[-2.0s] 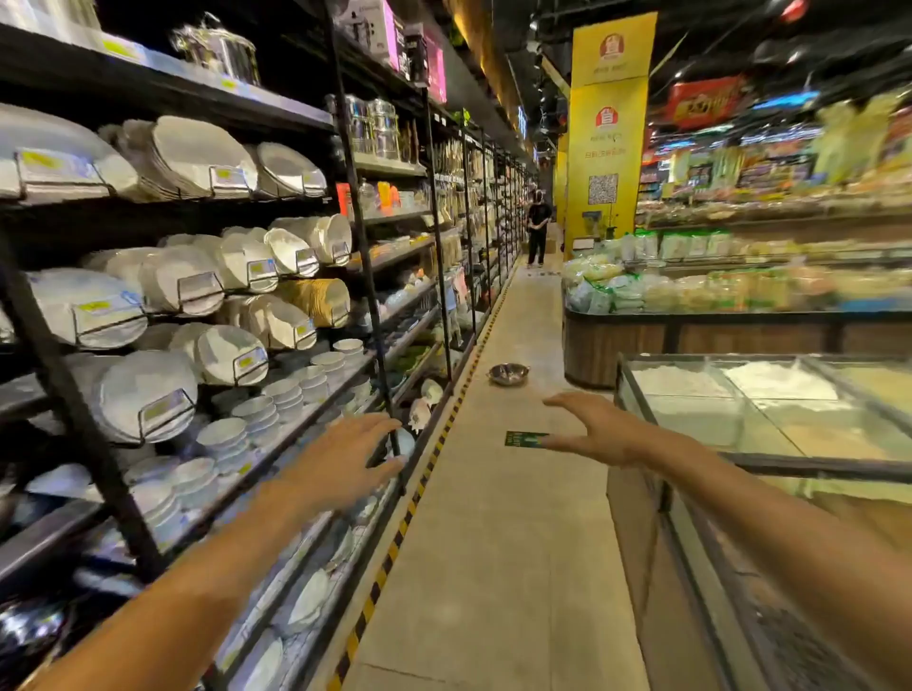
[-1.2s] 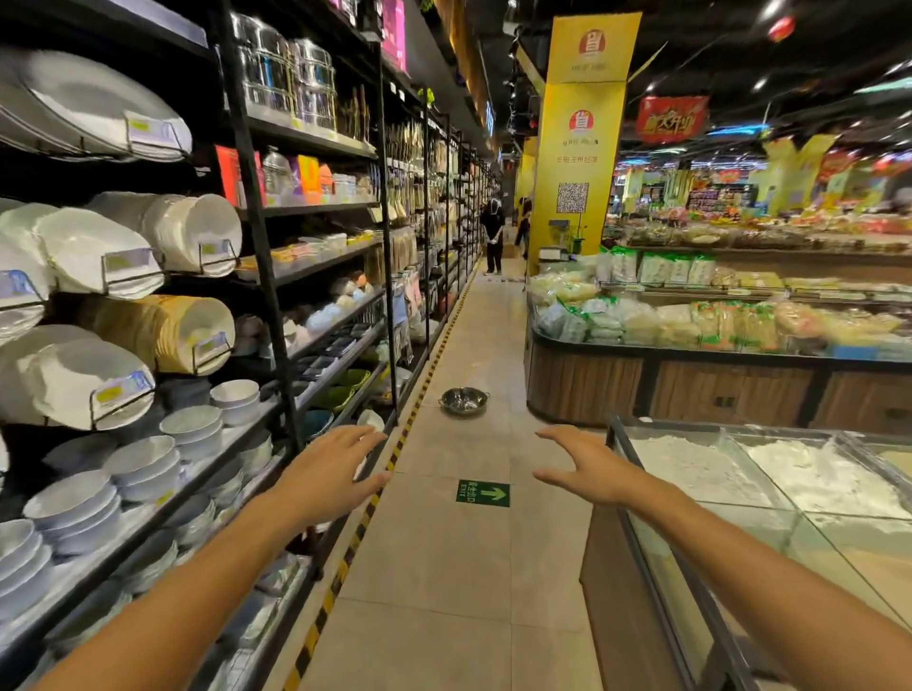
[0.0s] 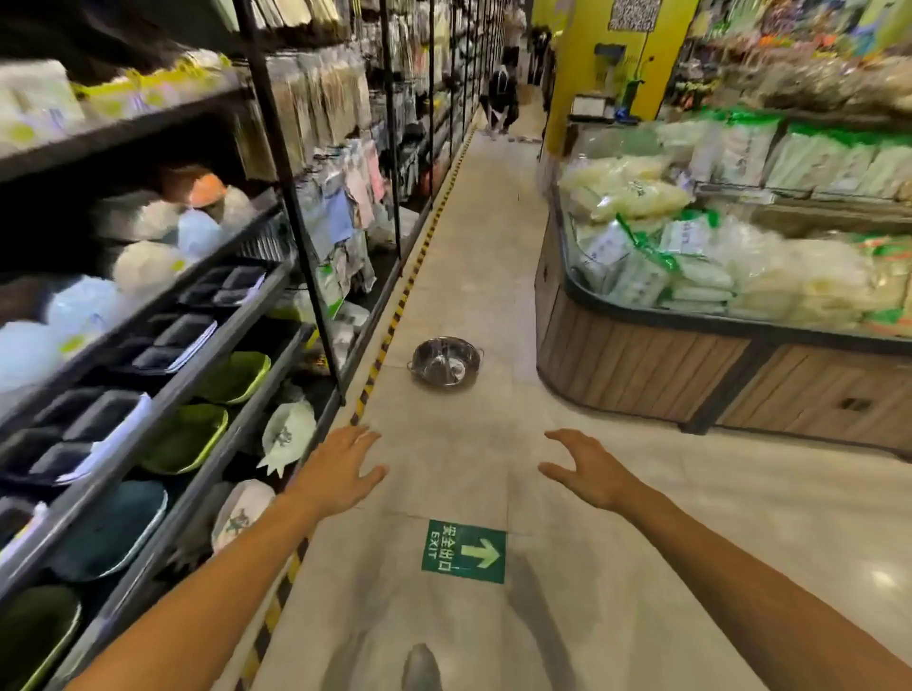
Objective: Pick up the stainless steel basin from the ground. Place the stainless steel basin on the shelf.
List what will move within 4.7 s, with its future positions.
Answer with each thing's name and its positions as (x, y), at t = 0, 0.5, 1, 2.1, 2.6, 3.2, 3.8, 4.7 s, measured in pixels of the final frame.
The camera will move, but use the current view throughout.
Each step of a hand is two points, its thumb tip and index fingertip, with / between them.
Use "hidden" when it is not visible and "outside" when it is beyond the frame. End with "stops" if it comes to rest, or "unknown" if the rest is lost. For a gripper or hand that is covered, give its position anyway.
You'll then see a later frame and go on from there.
divided stainless steel basin with handles: (446, 363) (446, 363) (446, 363) (445, 356) (444, 333) (431, 205) (418, 197) (471, 341)
left hand: (387, 463)/(375, 429) (413, 323)/(407, 312) (423, 271)/(414, 267) (427, 366)/(410, 359) (422, 341)/(404, 332) (399, 210)/(379, 201) (399, 208)/(379, 191) (533, 362)/(540, 386)
right hand: (540, 468)/(549, 437) (502, 326)/(508, 319) (491, 268)/(495, 267) (468, 355)/(481, 347) (470, 330)/(477, 320) (464, 200)/(472, 193) (439, 186)/(429, 177) (438, 302)/(390, 290)

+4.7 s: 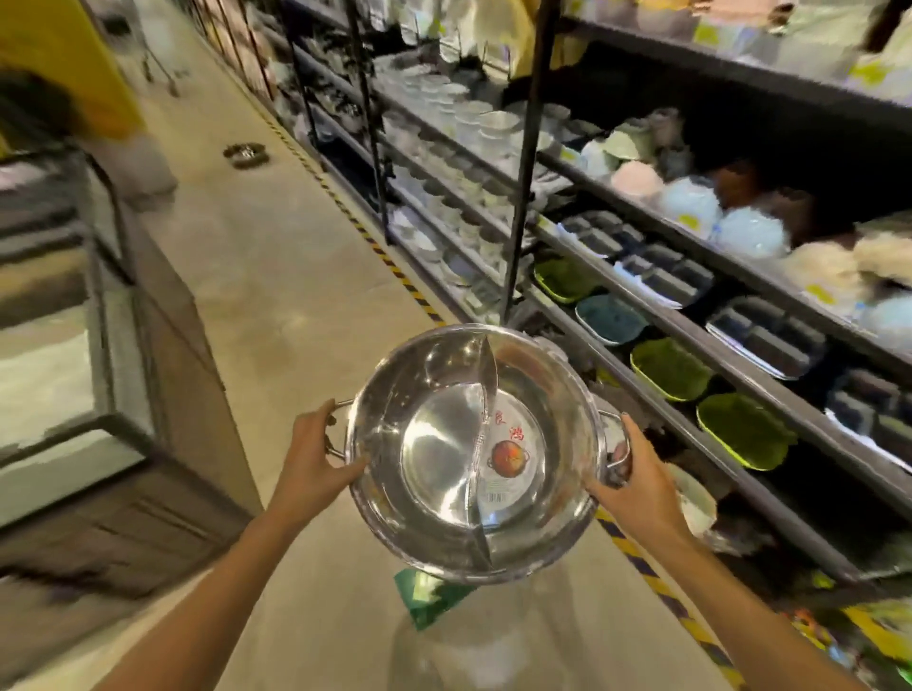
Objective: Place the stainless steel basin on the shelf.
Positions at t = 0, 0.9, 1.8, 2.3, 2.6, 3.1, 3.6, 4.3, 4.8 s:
divided stainless steel basin with handles: (475, 453) (317, 221) (235, 129) (202, 97) (186, 82) (212, 75) (267, 95) (317, 172) (329, 164)
left hand: (374, 458)/(338, 399) (267, 252)/(220, 245) (200, 154)/(167, 144) (173, 122)/(148, 115) (160, 106)/(140, 96) (188, 91)/(177, 83) (253, 107)/(256, 100) (308, 173)/(311, 164) (317, 158)/(316, 148)
right hand: (574, 476)/(621, 414) (375, 226)/(390, 198) (279, 138)/(289, 123) (241, 105)/(250, 94) (224, 90)/(234, 79) (244, 87)/(259, 81) (285, 108)/(306, 108) (332, 183)/(349, 183) (348, 173)/(357, 172)

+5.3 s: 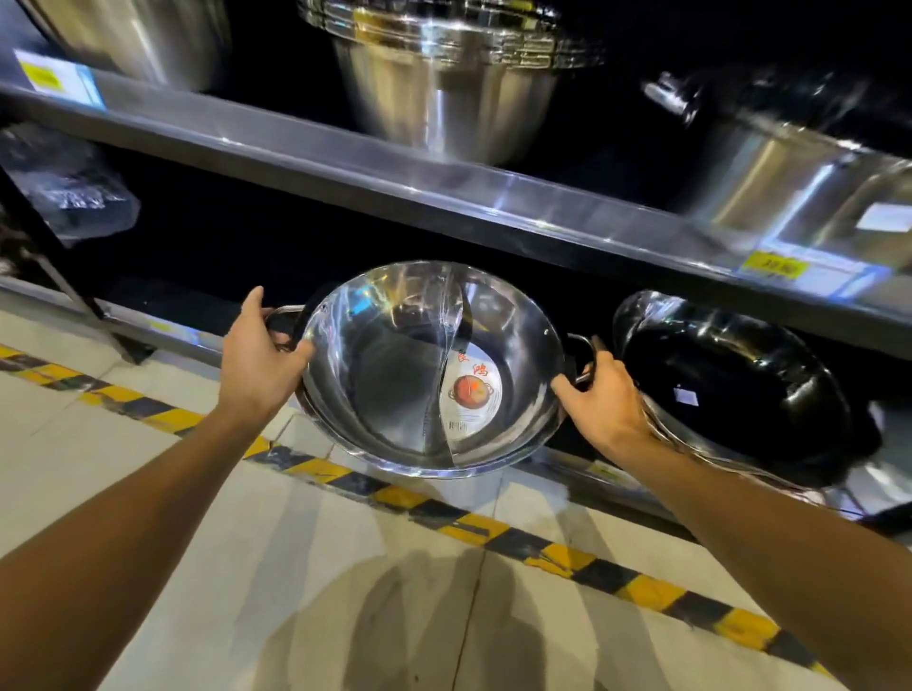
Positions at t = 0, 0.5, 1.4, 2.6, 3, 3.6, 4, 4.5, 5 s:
divided stainless steel basin with handles: (432, 368) (431, 338) (440, 338) (464, 317) (459, 317) (466, 307) (474, 306) (465, 311) (465, 311)
left hand: (310, 340)/(260, 287) (323, 318)/(285, 269) (355, 348)/(302, 307) (401, 351)/(368, 316) (411, 365)/(365, 319) (398, 363)/(368, 314) (408, 372)/(379, 317) (406, 373)/(381, 314) outside
right hand: (555, 375)/(585, 360) (537, 345)/(585, 319) (518, 374)/(567, 366) (498, 372)/(545, 356) (477, 391)/(546, 356) (475, 382)/(551, 351) (491, 379)/(570, 347) (490, 401)/(560, 366) (250, 602)/(290, 466)

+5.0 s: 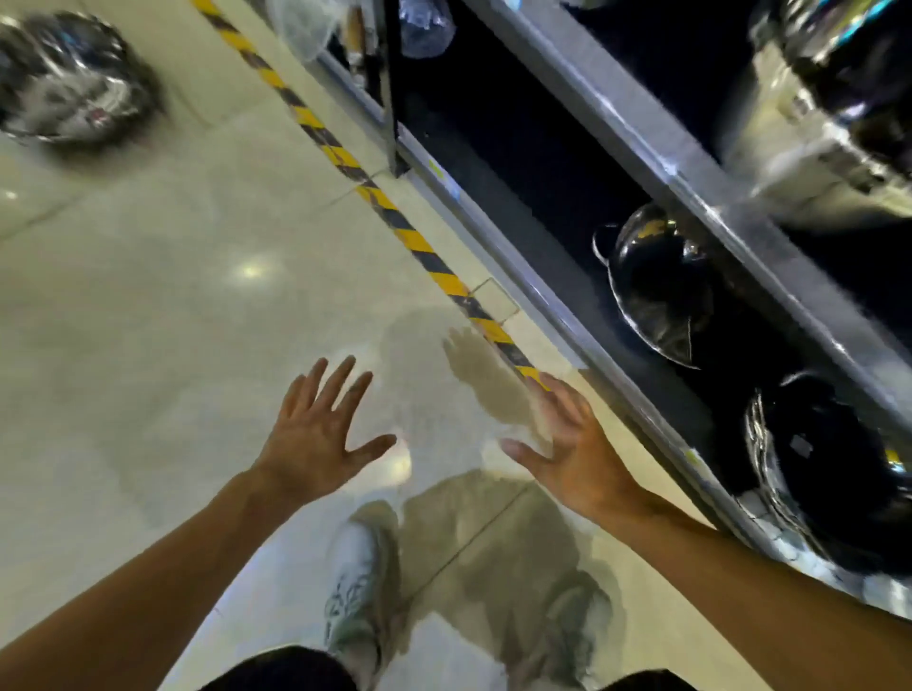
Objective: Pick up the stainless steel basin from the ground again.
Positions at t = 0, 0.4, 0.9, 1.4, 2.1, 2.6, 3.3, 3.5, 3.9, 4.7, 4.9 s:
divided stainless steel basin with handles: (71, 81) (71, 81) (71, 81) (71, 81) (71, 81) (46, 89) outside outside outside hidden hidden

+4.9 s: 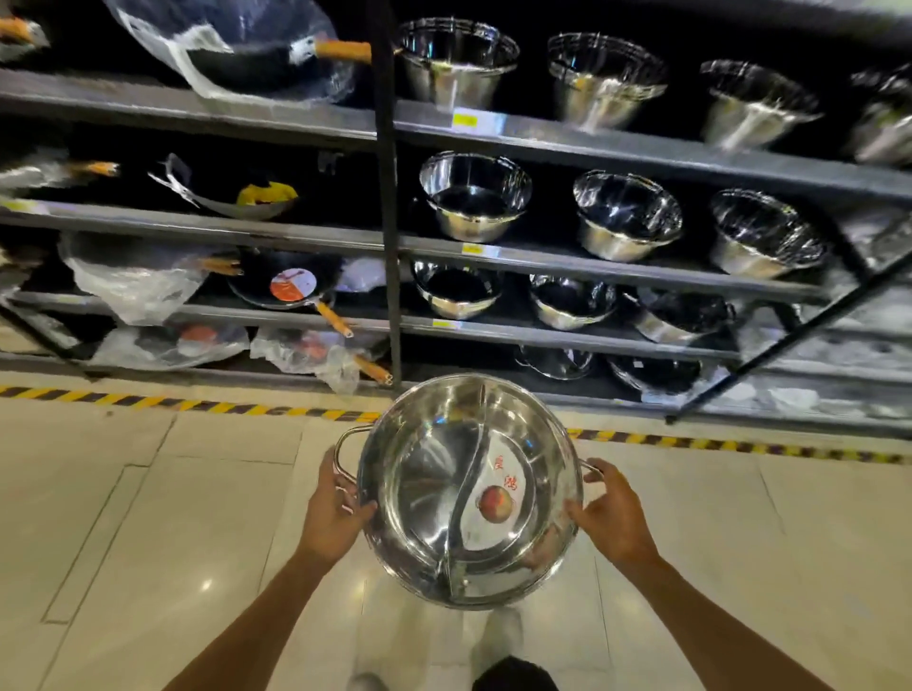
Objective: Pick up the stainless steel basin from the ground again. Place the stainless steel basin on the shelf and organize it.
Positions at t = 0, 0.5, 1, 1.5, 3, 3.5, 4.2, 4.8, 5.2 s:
divided stainless steel basin with handles: (470, 490) (520, 449) (477, 411) (456, 383) (455, 353) (454, 352) (458, 345) stops
left hand: (376, 510)/(338, 448) (462, 459)/(418, 420) (432, 418)/(411, 399) (427, 397)/(408, 382) (416, 353)/(412, 344) (432, 368)/(421, 356) (453, 379)/(444, 364) (455, 384)/(448, 366) (505, 385)/(499, 366)
right hand: (558, 505)/(584, 467) (601, 445)/(605, 414) (523, 394)/(525, 375) (502, 369)/(508, 353) (495, 356)/(507, 348) (491, 370)/(507, 358) (482, 378)/(484, 361) (479, 385)/(478, 365) (526, 376)/(523, 359)

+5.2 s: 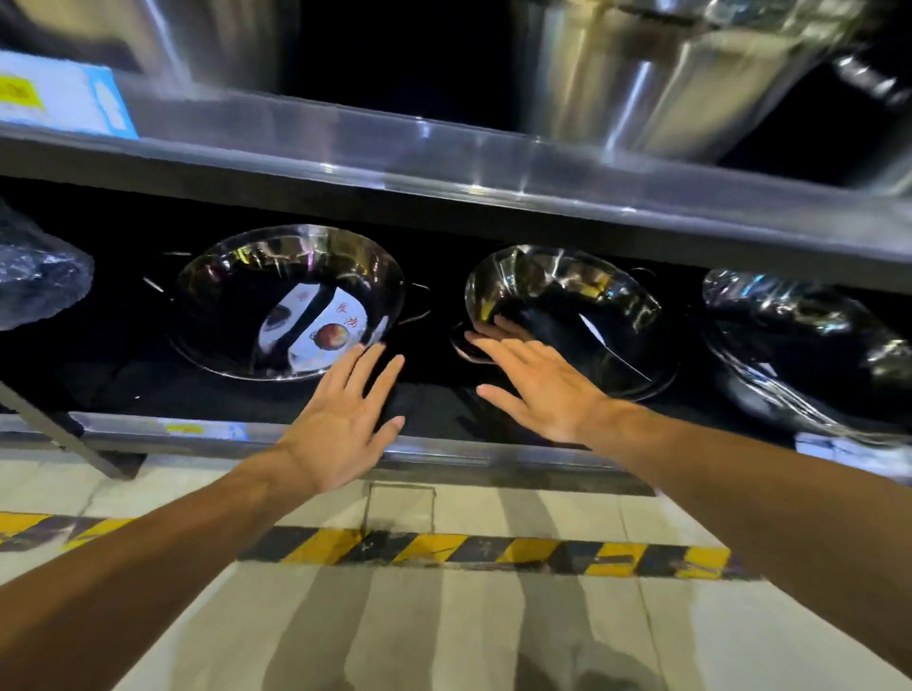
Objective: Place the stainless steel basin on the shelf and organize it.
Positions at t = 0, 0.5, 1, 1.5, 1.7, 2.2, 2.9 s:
left hand: (403, 415)/(395, 352) (552, 437)/(558, 378) (504, 411)/(519, 357) (406, 387)/(391, 330) (387, 381)/(377, 327) (468, 403)/(471, 345) (507, 410)/(513, 355)
right hand: (482, 385)/(475, 331) (628, 423)/(638, 379) (614, 433)/(629, 379) (595, 435)/(602, 378) (588, 435)/(594, 380) (571, 454)/(575, 386) (595, 443)/(604, 386)

